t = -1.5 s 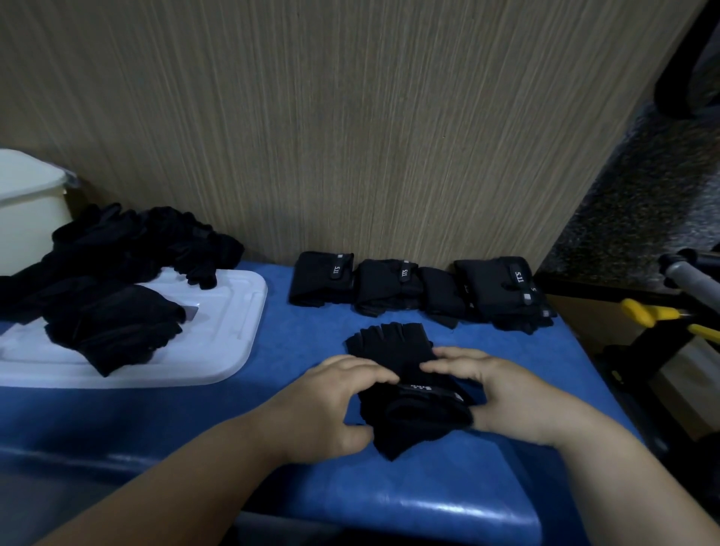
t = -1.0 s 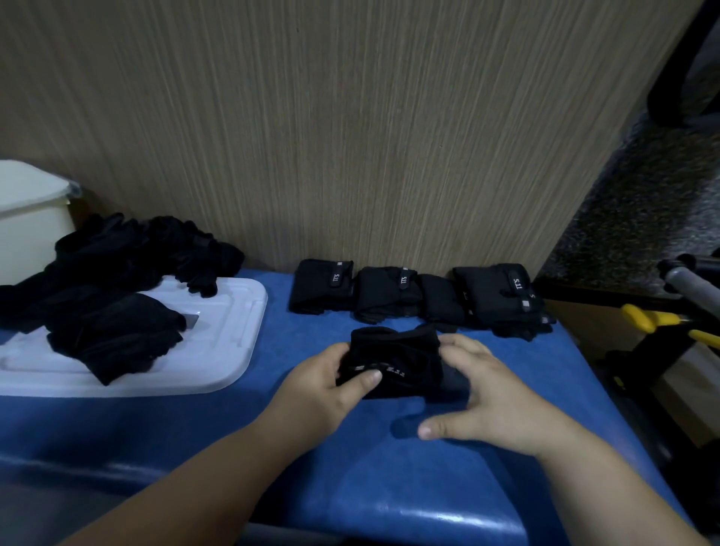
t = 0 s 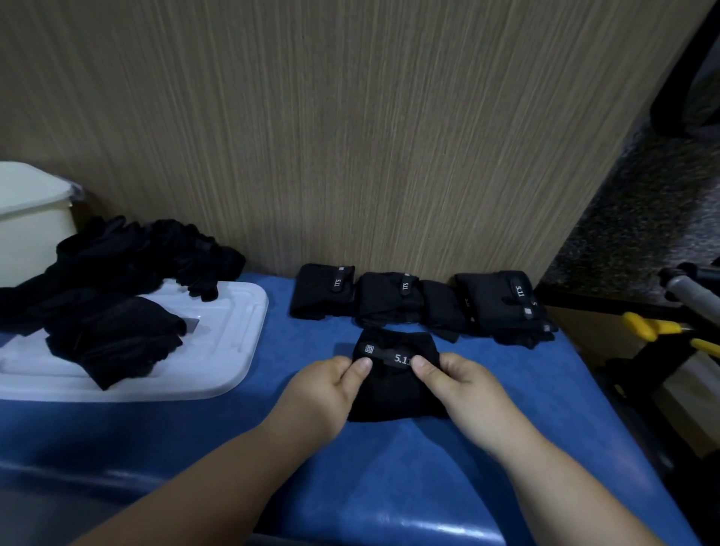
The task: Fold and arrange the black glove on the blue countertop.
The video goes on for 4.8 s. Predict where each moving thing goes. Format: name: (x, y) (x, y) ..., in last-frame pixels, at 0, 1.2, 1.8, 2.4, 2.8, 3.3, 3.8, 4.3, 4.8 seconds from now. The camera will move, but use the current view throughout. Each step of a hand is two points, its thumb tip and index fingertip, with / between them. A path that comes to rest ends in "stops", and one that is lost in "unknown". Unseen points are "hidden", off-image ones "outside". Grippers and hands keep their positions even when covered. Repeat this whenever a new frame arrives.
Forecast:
black fingerless glove pair: (394, 377) (394, 393) (389, 409) (385, 385) (407, 340) (437, 277) (445, 291) stops
left hand: (363, 354)/(346, 389) (382, 405)/(395, 351) (345, 373)/(327, 367) (368, 366)/(355, 369) (388, 321)/(385, 317) (425, 265)/(402, 252) (433, 275)/(428, 255) (430, 279)/(428, 264) (452, 294)/(448, 273)
right hand: (410, 358)/(417, 383) (411, 378)/(388, 332) (398, 383)/(422, 387) (394, 364)/(407, 351) (426, 321)/(437, 306) (451, 264)/(481, 244) (453, 278)/(475, 260) (461, 285)/(475, 265) (471, 289)/(485, 269)

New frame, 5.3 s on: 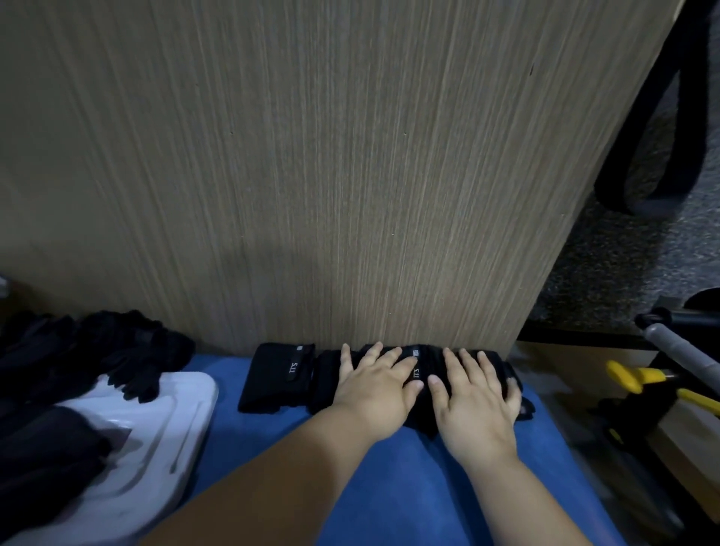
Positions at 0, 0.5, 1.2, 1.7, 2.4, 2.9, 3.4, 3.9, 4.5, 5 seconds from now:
black fingerless glove: (45, 464) (45, 464) (161, 446) (286, 500) outside (340, 541) (339, 538) outside outside outside
left hand: (418, 376)/(412, 349) (247, 412)/(242, 388) (101, 491)/(122, 466) (235, 519)/(257, 473) (307, 545)/(301, 498) (318, 534)/(323, 519) outside/(297, 456) outside/(332, 487) outside/(305, 471) outside/(312, 488)
right hand: (437, 371)/(448, 344) (340, 417)/(337, 413) (114, 481)/(132, 451) (285, 502)/(270, 470) (347, 503)/(347, 466) (367, 496)/(375, 441) (368, 469)/(378, 437) outside/(369, 537) (347, 523)/(352, 519) (330, 543)/(333, 470)

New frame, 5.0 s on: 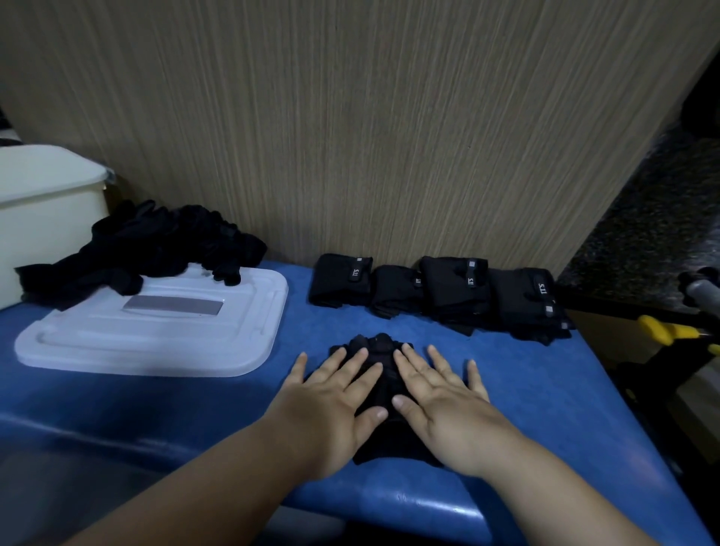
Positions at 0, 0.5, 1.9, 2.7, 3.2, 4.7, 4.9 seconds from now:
black fingerless glove: (386, 396) (406, 397) (529, 401) (538, 395) stops
black fingerless glove: (234, 253) (234, 253) (234, 253) (234, 253) (236, 254) (386, 345) (395, 351)
left hand: (381, 406)/(379, 357) (391, 404)/(388, 355) (510, 413)/(494, 361) (235, 311)/(223, 293) (171, 302)/(163, 291) (373, 373)/(367, 331) (390, 363)/(376, 348)
right hand: (396, 393)/(396, 346) (421, 369)/(428, 355) (517, 396)/(534, 358) (306, 342)/(296, 343) (210, 273)/(239, 248) (415, 346)/(394, 344) (434, 324)/(403, 334)

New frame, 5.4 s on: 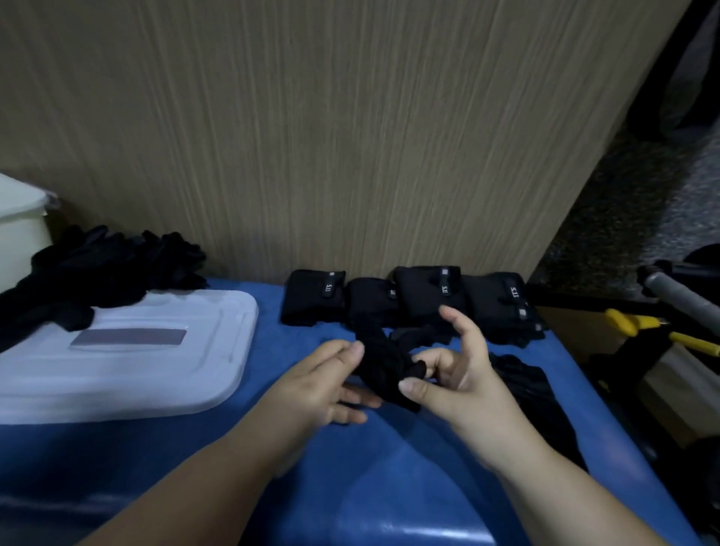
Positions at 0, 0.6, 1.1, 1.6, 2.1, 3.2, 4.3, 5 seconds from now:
black fingerless glove: (389, 362) (388, 378) (394, 371) (370, 375) (384, 369) (372, 373) (391, 413) (387, 419)
left hand: (373, 347)/(379, 362) (374, 374)/(349, 390) (387, 391)/(367, 375) (355, 388)/(349, 388) (368, 396)/(364, 361) (337, 346)/(359, 369) (369, 380)/(368, 348) (384, 412)/(390, 363)
right hand: (396, 388)/(434, 309) (388, 386)/(419, 385) (395, 364)/(398, 359) (360, 401)/(379, 382) (376, 383)/(399, 381) (388, 382)/(381, 309) (398, 387)/(423, 346) (388, 403)/(377, 375)

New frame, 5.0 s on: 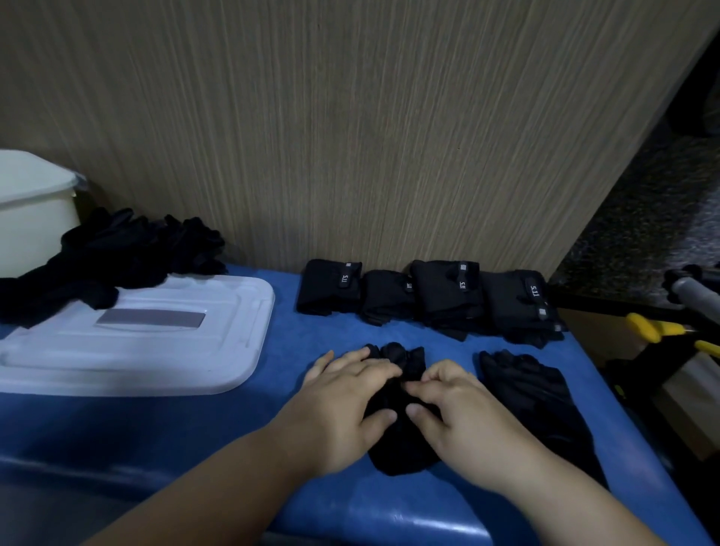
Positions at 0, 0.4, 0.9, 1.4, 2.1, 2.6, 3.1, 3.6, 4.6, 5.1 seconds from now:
black fingerless glove: (544, 408) (544, 408) (546, 418) (541, 405) (464, 402) (448, 396) (439, 409) (435, 413) (426, 411) (427, 400)
black fingerless glove: (401, 411) (412, 411) (440, 419) (440, 419) (440, 419) (440, 419) (432, 467) (432, 470) (425, 472) (430, 424)
left hand: (398, 404)/(405, 356) (398, 408)/(415, 367) (423, 417)/(439, 391) (436, 422)/(446, 397) (422, 374)/(398, 369) (415, 364)/(407, 344) (401, 378)/(399, 322) (413, 393)/(432, 354) (375, 433)/(409, 369) (401, 409)/(412, 395)
right hand: (402, 395)/(391, 367) (434, 386)/(411, 359) (548, 419)/(582, 426) (517, 386)/(511, 381) (468, 384)/(485, 376) (460, 368)/(462, 334) (442, 403)/(443, 358) (436, 394)/(434, 351) (476, 423)/(454, 385) (476, 474)/(441, 408)

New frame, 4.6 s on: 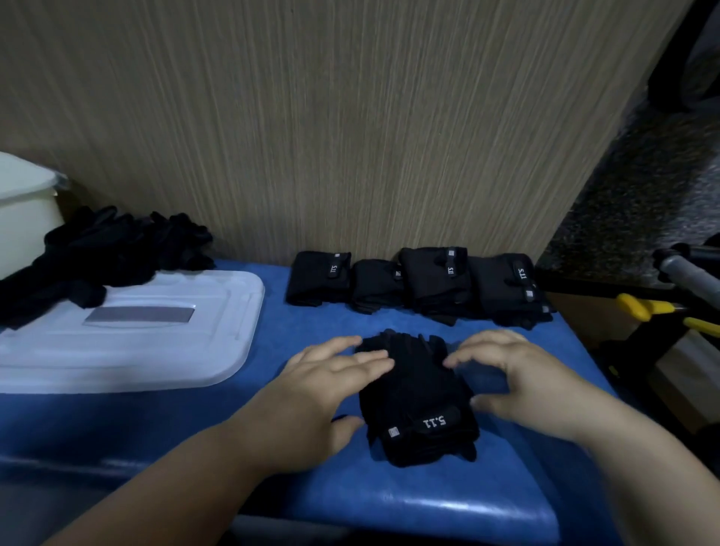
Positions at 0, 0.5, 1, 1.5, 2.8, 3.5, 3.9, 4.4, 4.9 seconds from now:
black fingerless glove: (414, 394) (415, 383) (399, 361) (386, 365) (383, 386) (379, 335) (386, 253) (377, 251) (372, 260)
black fingerless glove: (414, 453) (418, 406) (399, 369) (386, 374) (381, 394) (377, 345) (384, 260) (375, 257) (372, 267)
left hand: (365, 417)/(396, 354) (390, 393)/(401, 379) (368, 352)/(361, 355) (352, 349)/(334, 301) (351, 361)/(328, 351) (369, 323)/(350, 315) (373, 252)/(353, 244) (370, 242)/(349, 220) (363, 248)/(369, 230)
right hand: (464, 404)/(441, 368) (464, 453)/(429, 391) (416, 367)/(438, 389) (404, 342)/(442, 386) (382, 386)/(402, 376) (389, 319)/(397, 329) (397, 243)/(409, 253) (383, 236)/(406, 223) (371, 254)/(376, 236)

